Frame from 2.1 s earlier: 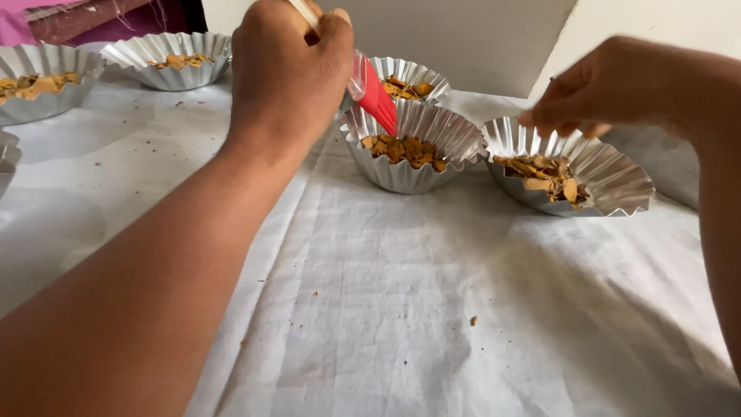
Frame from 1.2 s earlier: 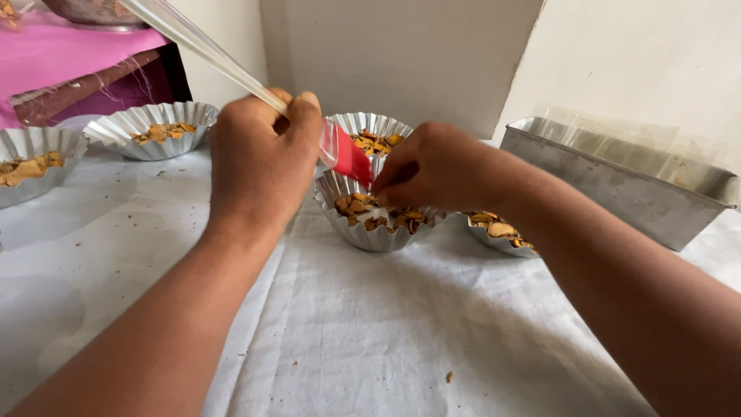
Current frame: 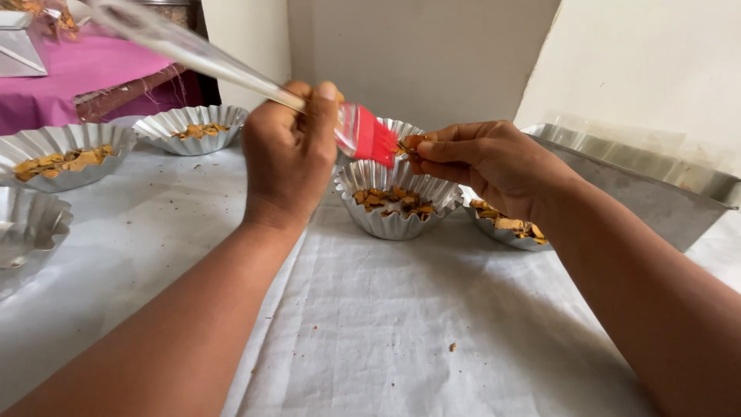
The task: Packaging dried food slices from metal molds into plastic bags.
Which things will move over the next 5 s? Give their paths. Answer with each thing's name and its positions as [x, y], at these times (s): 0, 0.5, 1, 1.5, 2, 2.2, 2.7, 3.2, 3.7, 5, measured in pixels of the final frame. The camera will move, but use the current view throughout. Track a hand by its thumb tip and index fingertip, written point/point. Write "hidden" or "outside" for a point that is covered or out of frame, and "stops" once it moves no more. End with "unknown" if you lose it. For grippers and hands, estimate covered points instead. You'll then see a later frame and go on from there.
red silicone brush with clear handle: [350, 129] [342, 138] [345, 135] [337, 128] [347, 131] [355, 144] [367, 152] [357, 150] [380, 182] [356, 147]
pinch of dried orange slices: [409, 147] [505, 167] hidden hidden hidden hidden hidden hidden hidden hidden
pinch of dried orange slices: hidden hidden hidden hidden [401, 156] [410, 144] [411, 137] [521, 199] hidden hidden
left hand: [325, 91]/[337, 120] [322, 96]/[310, 145] [324, 93]/[310, 143] [307, 89]/[292, 135] [321, 87]/[307, 137] [330, 103]/[332, 143] [347, 113]/[339, 153] [335, 112]/[306, 147] [397, 149]/[348, 184] [339, 111]/[325, 154]
right hand: [423, 147]/[419, 146] [514, 167]/[503, 162] [483, 159]/[496, 156] [405, 213]/[391, 217] [409, 179]/[401, 167] [420, 145]/[409, 143] [415, 142]/[411, 141] [520, 185]/[520, 193] [439, 157]/[417, 153] [407, 192]/[399, 189]

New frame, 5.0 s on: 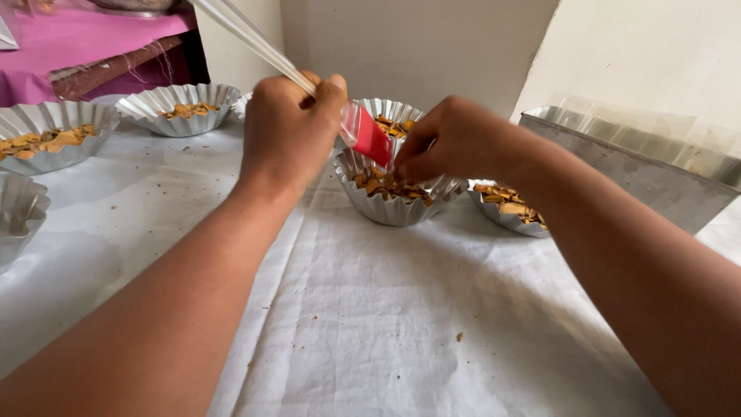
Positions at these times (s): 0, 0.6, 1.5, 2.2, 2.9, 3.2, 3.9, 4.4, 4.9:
red silicone brush with clear handle: [353, 125] [368, 126] [362, 133] [362, 117] [355, 100] [358, 127] [351, 131] [351, 130] [356, 96]
pinch of dried orange slices: hidden hidden hidden [396, 161] [415, 109] [460, 83] hidden hidden hidden
left hand: [335, 85]/[320, 133] [350, 84]/[349, 130] [354, 88]/[334, 136] [342, 72]/[330, 124] [323, 54]/[327, 105] [337, 88]/[312, 128] [324, 99]/[300, 129] [324, 93]/[302, 128] [327, 49]/[328, 99]
right hand: [406, 174]/[398, 171] [429, 118]/[424, 116] [416, 168]/[407, 162] [403, 168]/[395, 165] [416, 117]/[414, 121] [470, 95]/[463, 100] [406, 197]/[410, 195] [408, 184]/[400, 189] [423, 116]/[420, 116]

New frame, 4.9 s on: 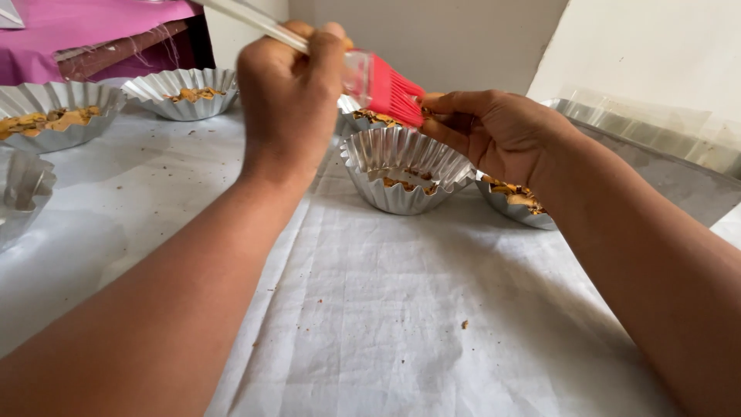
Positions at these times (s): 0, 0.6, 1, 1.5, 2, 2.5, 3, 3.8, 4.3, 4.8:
red silicone brush with clear handle: [362, 79] [363, 107] [339, 91] [337, 81] [368, 89] [394, 149] [400, 135] [365, 100] [337, 115] [356, 130]
pinch of dried orange slices: hidden hidden hidden [398, 123] [420, 100] [514, 139] hidden hidden hidden hidden
left hand: [334, 30]/[334, 81] [337, 70]/[314, 112] [301, 55]/[283, 95] [301, 41]/[284, 87] [340, 39]/[339, 93] [400, 119]/[353, 147] [404, 100]/[390, 139] [355, 52]/[332, 103] [314, 77]/[293, 113] [336, 94]/[338, 120]
right hand: [429, 103]/[426, 103] [487, 149]/[492, 151] [413, 181]/[382, 185] [406, 143]/[400, 133] [424, 105]/[418, 103] [524, 145]/[516, 138] [486, 133]/[481, 135] [446, 152]/[432, 150] [378, 174]/[365, 183] [401, 196]/[395, 188]

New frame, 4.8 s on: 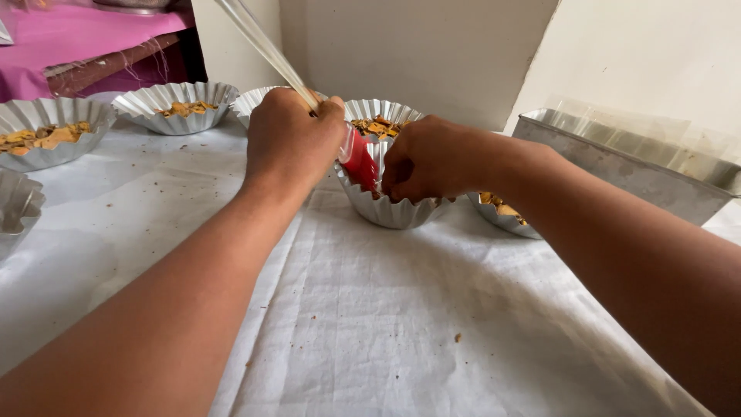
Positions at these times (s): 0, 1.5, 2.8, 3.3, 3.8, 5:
red silicone brush with clear handle: [348, 142] [384, 144] [389, 109] [380, 131] [364, 120] [346, 143]
left hand: [328, 108]/[330, 133] [380, 105]/[345, 143] [395, 115]/[381, 143] [371, 86]/[342, 125] [357, 77]/[332, 119] [327, 103]/[296, 126]
right hand: [393, 206]/[387, 198] [529, 153]/[516, 151] [452, 169]/[431, 169] [455, 171]/[431, 167] [445, 154]/[433, 148] [396, 189]/[390, 193]

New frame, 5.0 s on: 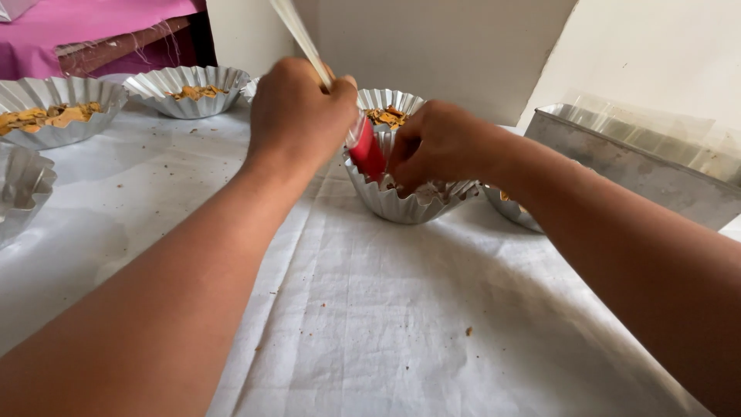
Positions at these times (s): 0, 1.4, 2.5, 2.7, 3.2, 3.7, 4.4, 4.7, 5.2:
red silicone brush with clear handle: [357, 130] [382, 134] [376, 142] [379, 99] [352, 106] [349, 112] [349, 105] [364, 87] [396, 139]
left hand: [339, 87]/[307, 110] [387, 92]/[366, 130] [389, 108]/[352, 138] [377, 52]/[366, 91] [334, 66]/[296, 83] [331, 77]/[296, 91] [328, 65]/[299, 92] [345, 41]/[316, 87] [406, 107]/[360, 133]
right hand: [406, 179]/[400, 183] [461, 155]/[449, 141] [474, 152]/[451, 153] [462, 139]/[453, 132] [403, 183]/[400, 185] [396, 173]/[388, 185] [397, 164]/[388, 161] [431, 89]/[428, 92] [546, 153]/[535, 153]

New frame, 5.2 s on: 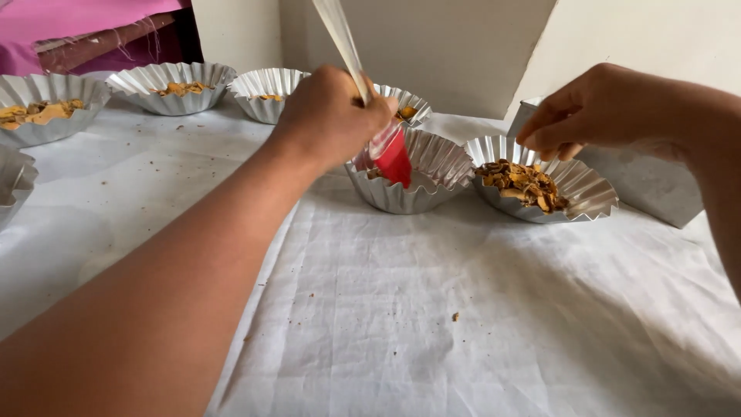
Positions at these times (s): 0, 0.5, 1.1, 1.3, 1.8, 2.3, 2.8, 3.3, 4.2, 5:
red silicone brush with clear handle: [383, 136] [362, 132] [349, 105] [347, 104] [351, 80] [373, 138] [294, 128] [205, 110] [251, 142] [270, 146]
fluted oval metal mold: [410, 173] [410, 173] [410, 173] [410, 173] [410, 173] [411, 171] [336, 158] [252, 149] stops
left hand: [392, 104]/[346, 130] [363, 89]/[332, 116] [331, 59]/[298, 87] [334, 57]/[300, 90] [332, 32]/[294, 76] [384, 111]/[355, 144] [305, 94]/[274, 113] [221, 68]/[173, 74] [201, 127]/[269, 122] [463, 179]/[483, 201]
right hand: [530, 146]/[520, 146] [446, 132]/[440, 126] [389, 173]/[383, 185] [392, 165]/[381, 183] [426, 84]/[423, 93] [537, 129]/[541, 143] [524, 136]/[529, 147] [541, 135]/[536, 139] [543, 150]/[526, 148] [622, 121]/[648, 107]

